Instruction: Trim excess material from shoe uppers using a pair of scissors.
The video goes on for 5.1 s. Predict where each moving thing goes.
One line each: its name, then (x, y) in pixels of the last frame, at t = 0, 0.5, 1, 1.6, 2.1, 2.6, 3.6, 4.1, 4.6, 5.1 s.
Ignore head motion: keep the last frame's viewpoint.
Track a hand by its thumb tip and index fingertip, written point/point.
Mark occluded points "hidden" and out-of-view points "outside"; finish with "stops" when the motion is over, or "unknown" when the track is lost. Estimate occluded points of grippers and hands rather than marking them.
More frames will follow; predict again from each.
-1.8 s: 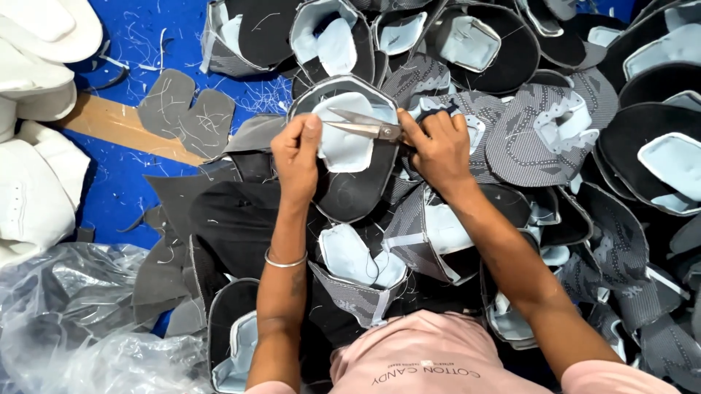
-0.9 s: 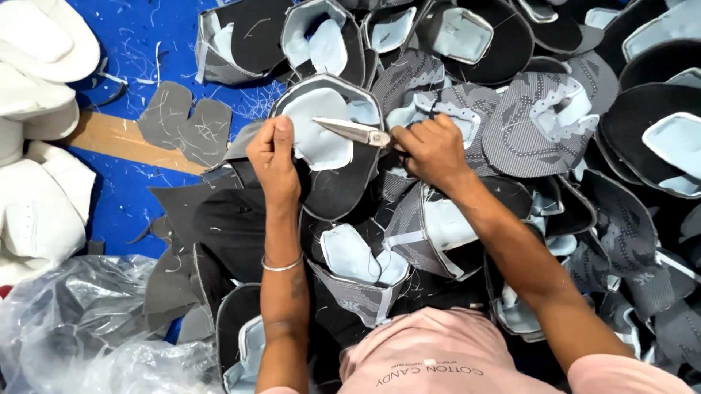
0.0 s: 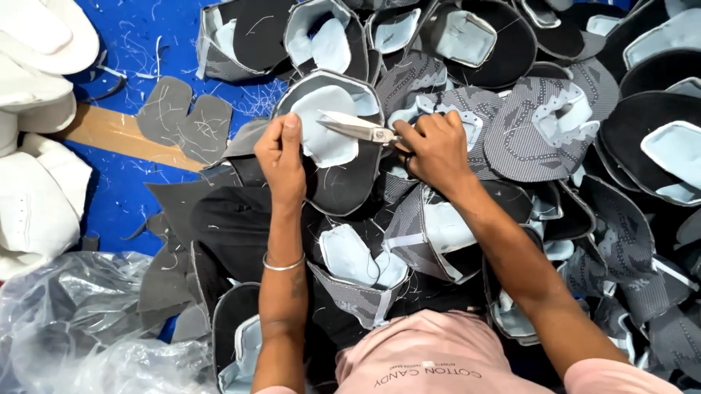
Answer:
large metal scissors with black handles: (382, 135) (380, 133) (380, 133) (380, 131) (375, 134) (375, 133) (431, 76) (416, 88) (417, 90) (447, 74)
grey knit shoe upper with black lining and pale blue tongue: (331, 141) (318, 140) (321, 143) (320, 144) (324, 143) (325, 141) (385, 136) (320, 130) (344, 138) (368, 117)
left hand: (292, 116)/(306, 126) (268, 114)/(279, 136) (268, 115)/(281, 139) (270, 115)/(288, 131) (275, 115)/(290, 131) (280, 113)/(294, 125) (360, 139)/(351, 106) (291, 106)/(290, 106) (297, 116)/(294, 99) (375, 170)/(364, 126)
right hand: (399, 140)/(400, 132) (397, 140)/(398, 121) (395, 137)/(396, 111) (397, 135)/(396, 107) (393, 133)/(389, 111) (393, 141)/(391, 128) (418, 132)/(398, 112) (403, 144)/(384, 109) (404, 143)/(392, 111) (427, 120)/(414, 88)

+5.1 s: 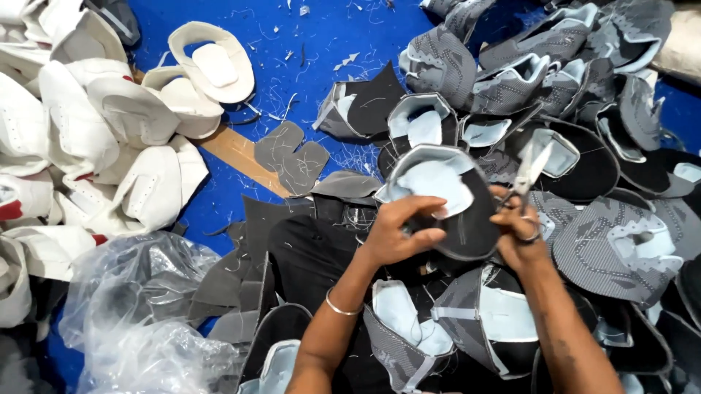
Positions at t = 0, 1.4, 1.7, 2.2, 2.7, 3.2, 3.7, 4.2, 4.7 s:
large metal scissors with black handles: (520, 186) (513, 182) (536, 180) (527, 188) (525, 188) (524, 213) (469, 215) (526, 193) (526, 194)
grey knit shoe upper with black lining and pale blue tongue: (447, 200) (448, 211) (467, 188) (457, 193) (454, 192) (430, 177) (419, 181) (448, 196) (454, 192)
left hand: (445, 239)/(445, 203) (390, 177)/(388, 184) (375, 174)/(374, 164) (419, 205)/(422, 191) (416, 203)/(417, 185) (389, 206)/(388, 191) (377, 199)/(376, 184) (405, 196)/(403, 178) (430, 225)/(416, 176)
right hand: (495, 218)/(488, 190) (496, 218)/(490, 191) (509, 213)/(500, 179) (499, 221)/(495, 184) (496, 218)/(495, 186) (496, 214)/(525, 189) (472, 226)/(479, 216) (510, 213)/(496, 205) (508, 210)/(492, 206)

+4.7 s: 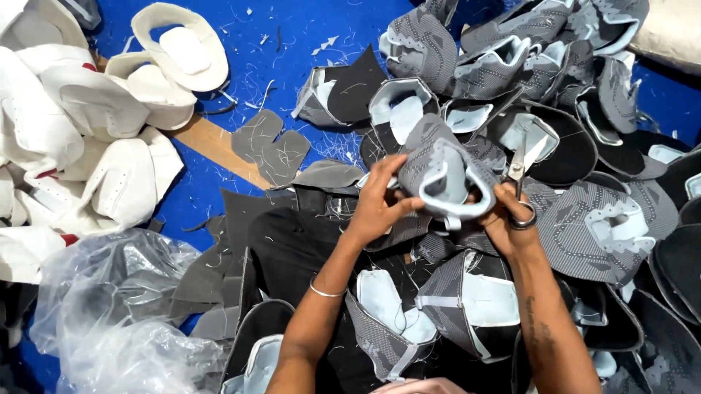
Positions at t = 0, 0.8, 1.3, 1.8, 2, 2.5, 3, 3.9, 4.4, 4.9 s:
large metal scissors with black handles: (516, 172) (523, 179) (528, 184) (522, 185) (538, 178) (487, 180) (477, 252) (462, 241) (462, 248) (469, 255)
grey knit shoe upper with black lining and pale blue tongue: (445, 172) (467, 158) (458, 171) (450, 176) (434, 186) (423, 189) stops
left hand: (421, 206)/(406, 157) (383, 177)/(390, 165) (406, 186)/(392, 150) (400, 201)/(386, 157) (387, 201)/(376, 156) (430, 212)/(425, 192) (416, 205)/(417, 200) (425, 203)/(419, 201) (414, 217)/(417, 209) (416, 202)/(409, 202)
right hand: (498, 188)/(482, 185) (516, 189)/(502, 200) (485, 196)/(494, 188) (482, 201)/(481, 173) (501, 194)/(501, 177) (464, 208)/(471, 195) (482, 272)/(459, 258) (464, 264)/(450, 255) (462, 269)/(450, 260) (502, 266)/(456, 275)

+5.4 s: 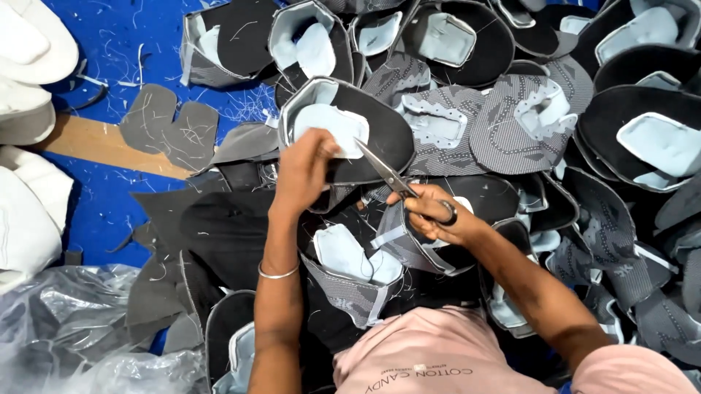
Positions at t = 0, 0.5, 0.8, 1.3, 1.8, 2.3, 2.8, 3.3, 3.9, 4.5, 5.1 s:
large metal scissors with black handles: (400, 187) (426, 163) (432, 43) (404, 67) (414, 58) (416, 57) (407, 60) (422, 56) (406, 73) (451, 84) (425, 115)
grey knit shoe upper with black lining and pale blue tongue: (346, 131) (334, 122) (302, 111) (348, 127) (351, 122) (368, 127) (360, 135) (352, 102) (268, 85) (387, 66) (362, 90)
left hand: (326, 145)/(324, 139) (366, 173)/(344, 127) (298, 145)/(301, 126) (302, 137)/(299, 118) (257, 141)/(259, 142) (375, 153)/(364, 129) (278, 123)/(271, 119) (302, 146)/(313, 118) (314, 142)/(309, 116) (322, 136)/(270, 102) (324, 151)/(273, 101)
right hand: (409, 198)/(392, 203) (424, 193)/(409, 181) (407, 80)/(407, 59) (407, 100)/(380, 79) (410, 98)/(388, 72) (407, 102)/(391, 73) (402, 104)/(383, 78) (413, 92)/(394, 60) (389, 115)/(380, 79) (407, 110)/(401, 88) (389, 121)/(379, 104)

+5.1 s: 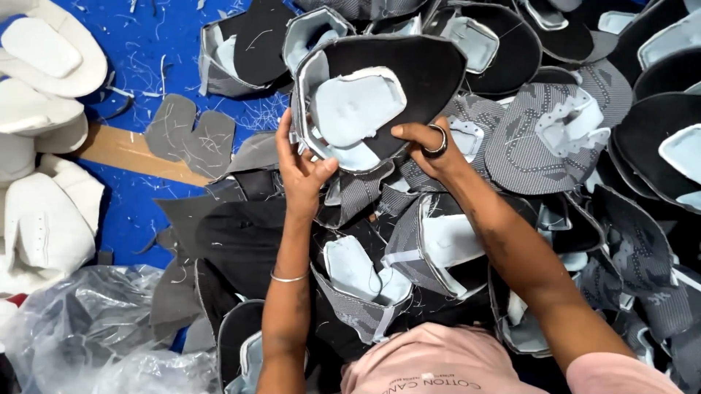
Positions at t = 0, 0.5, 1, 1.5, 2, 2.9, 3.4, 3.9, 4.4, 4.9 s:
large metal scissors with black handles: (438, 126) (438, 113) (406, 90) (420, 80) (425, 81) (451, 79) (370, 131) (361, 136) (358, 134) (366, 138)
grey knit shoe upper with black lining and pale blue tongue: (375, 102) (377, 87) (327, 97) (360, 122) (359, 121) (319, 107) (261, 114) (266, 114) stops
left hand: (335, 161)/(290, 113) (366, 164)/(333, 125) (328, 147)/(320, 127) (320, 143)/(329, 134) (325, 147)/(331, 132) (309, 158)/(305, 135) (286, 154)/(279, 133) (289, 152)/(279, 132) (294, 152)/(275, 131) (290, 154)/(273, 130)
right hand: (401, 132)/(393, 115) (399, 140)/(391, 129) (393, 127)/(382, 102) (409, 117)/(391, 84) (412, 136)/(393, 96) (408, 116)/(422, 75) (387, 140)/(381, 120) (377, 144)/(371, 124) (371, 151)/(372, 127) (384, 160)/(380, 130)

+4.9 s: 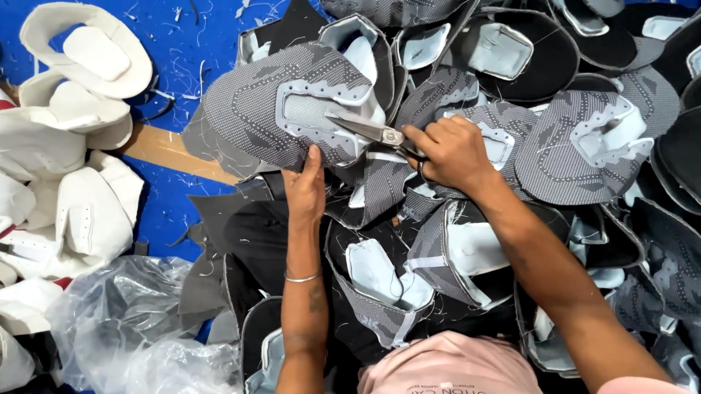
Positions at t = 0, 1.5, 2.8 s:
large metal scissors with black handles: (391, 137) (403, 125) (446, 86)
grey knit shoe upper with black lining and pale blue tongue: (294, 109) (323, 112) (368, 144)
left hand: (314, 151)/(299, 127) (332, 159)/(319, 139) (295, 149)/(312, 124)
right hand: (408, 159)/(406, 130) (412, 143)/(423, 122) (423, 148)/(412, 103)

